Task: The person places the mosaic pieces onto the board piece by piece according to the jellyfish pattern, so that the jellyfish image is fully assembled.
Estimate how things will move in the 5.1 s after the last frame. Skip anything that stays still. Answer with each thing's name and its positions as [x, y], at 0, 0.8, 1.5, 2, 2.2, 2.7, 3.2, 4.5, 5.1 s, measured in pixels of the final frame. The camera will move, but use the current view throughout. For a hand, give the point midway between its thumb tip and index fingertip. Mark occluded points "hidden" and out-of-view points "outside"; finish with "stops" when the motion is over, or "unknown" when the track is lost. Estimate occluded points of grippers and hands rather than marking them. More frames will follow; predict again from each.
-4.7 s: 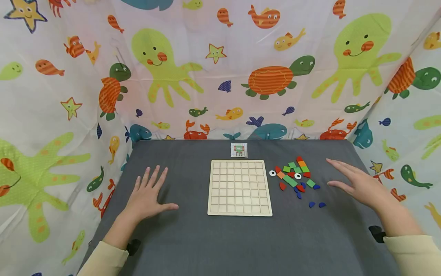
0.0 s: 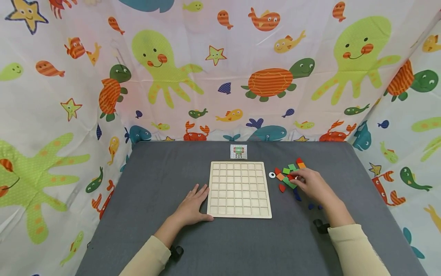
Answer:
red quarter-circle tile: [291, 177] [277, 172] [264, 169] [255, 171] [253, 171] stops
right hand: [290, 178] [278, 173] [264, 170] [254, 172] [252, 172] [251, 173] [255, 170] [300, 176] [309, 183]

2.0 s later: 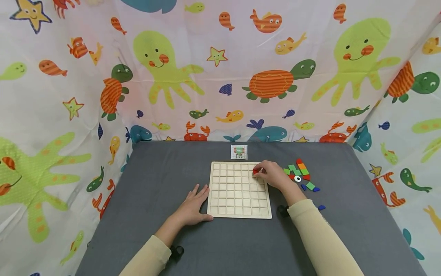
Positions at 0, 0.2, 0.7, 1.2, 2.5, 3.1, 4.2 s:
right hand: [255, 173] [252, 172] [251, 173] [256, 170] [300, 177] [309, 184] [308, 178]

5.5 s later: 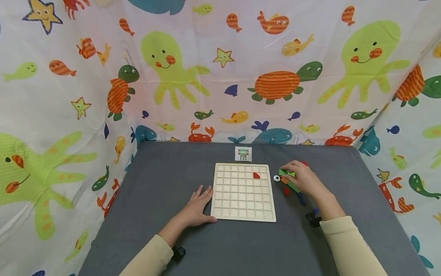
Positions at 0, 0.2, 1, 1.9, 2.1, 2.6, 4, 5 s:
green square tile: [283, 172] [277, 172] [261, 172] [250, 175] stops
right hand: [282, 173] [278, 172] [261, 173] [250, 174] [250, 174] [248, 175] [286, 183] [296, 189]

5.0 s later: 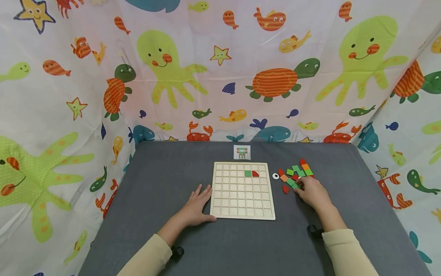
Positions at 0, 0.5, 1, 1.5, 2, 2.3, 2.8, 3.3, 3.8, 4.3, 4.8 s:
green square tile: [296, 187] [294, 181] [283, 174] [272, 171] [262, 171] [255, 170] [247, 170] [241, 172] stops
right hand: [295, 187] [293, 181] [282, 174] [272, 171] [262, 171] [256, 171] [248, 171] [242, 171] [241, 173] [240, 172] [249, 170]

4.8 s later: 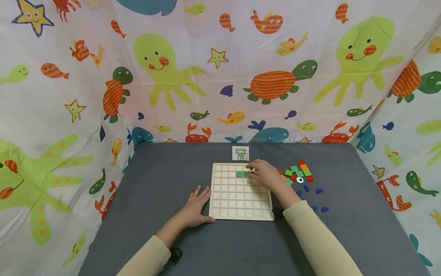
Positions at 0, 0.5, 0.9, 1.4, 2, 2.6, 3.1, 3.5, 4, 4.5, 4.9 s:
green square tile: [289, 182] hidden hidden hidden [289, 182] [289, 182] [283, 175] [274, 170] [263, 169] [254, 168] [245, 168]
right hand: [248, 172] [262, 172] [274, 173] [285, 176] [288, 183] [289, 182] [283, 177] [276, 171] [264, 169] [255, 168] [246, 169]

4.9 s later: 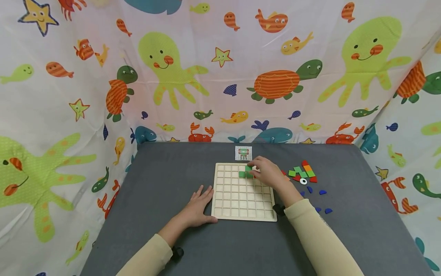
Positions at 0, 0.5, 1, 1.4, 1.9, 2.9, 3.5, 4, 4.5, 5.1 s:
green square tile: [248, 169] [239, 172] [236, 175] stops
red quarter-circle tile: [297, 179] [297, 179] [297, 179] [297, 179] [297, 179] hidden [297, 179] [297, 179] [295, 175] [280, 170]
right hand: [249, 169] [241, 172] [237, 175] [235, 173] [245, 171] [284, 175] [297, 179] [296, 178] [296, 176] [280, 171]

